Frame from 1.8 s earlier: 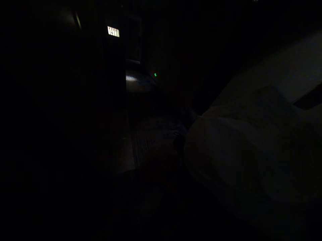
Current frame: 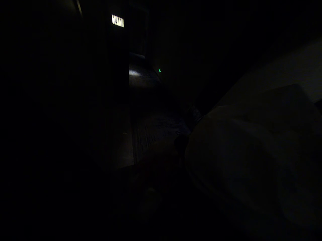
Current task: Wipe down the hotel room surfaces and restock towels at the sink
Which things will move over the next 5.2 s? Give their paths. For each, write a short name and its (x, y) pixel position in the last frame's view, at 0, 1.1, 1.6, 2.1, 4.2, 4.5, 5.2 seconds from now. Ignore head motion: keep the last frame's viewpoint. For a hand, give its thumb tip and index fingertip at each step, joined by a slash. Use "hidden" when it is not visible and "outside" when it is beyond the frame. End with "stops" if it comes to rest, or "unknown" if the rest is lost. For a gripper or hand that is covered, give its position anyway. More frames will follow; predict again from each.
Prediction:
right hand: (152, 166)/(157, 167) outside unknown

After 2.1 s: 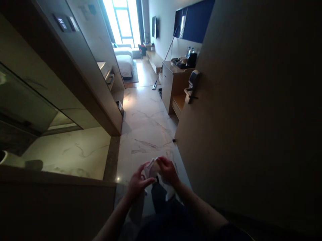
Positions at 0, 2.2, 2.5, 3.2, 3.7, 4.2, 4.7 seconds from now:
small white towel: (152, 171) (123, 58) (116, 54) (106, 54) (107, 64) (107, 65) (109, 67)
small white towel: (148, 175) (103, 68) stops
left hand: (156, 177)/(150, 163) (97, 61)/(97, 61) (112, 55)/(110, 56) (102, 53)/(101, 55) (107, 65)/(108, 65) (105, 66)/(106, 66) (108, 68)/(108, 69)
right hand: (157, 158)/(156, 164) (122, 54)/(123, 57) (114, 52)/(116, 55) (105, 51)/(106, 53) (108, 62)/(110, 63) stops

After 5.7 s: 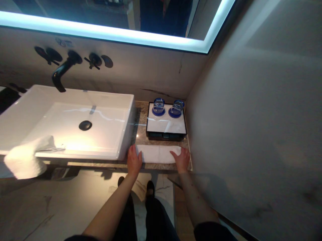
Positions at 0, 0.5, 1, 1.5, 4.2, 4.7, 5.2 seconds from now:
small white towel: (158, 154) (163, 165) (148, 168) (148, 157) (155, 124) stops
small white towel: (27, 159) (27, 159) (27, 159) (27, 159) (125, 191) (166, 215) (169, 167)
left hand: (141, 152)/(138, 146) (149, 174)/(153, 167) (148, 174)/(150, 176) (151, 184)/(155, 172) unknown

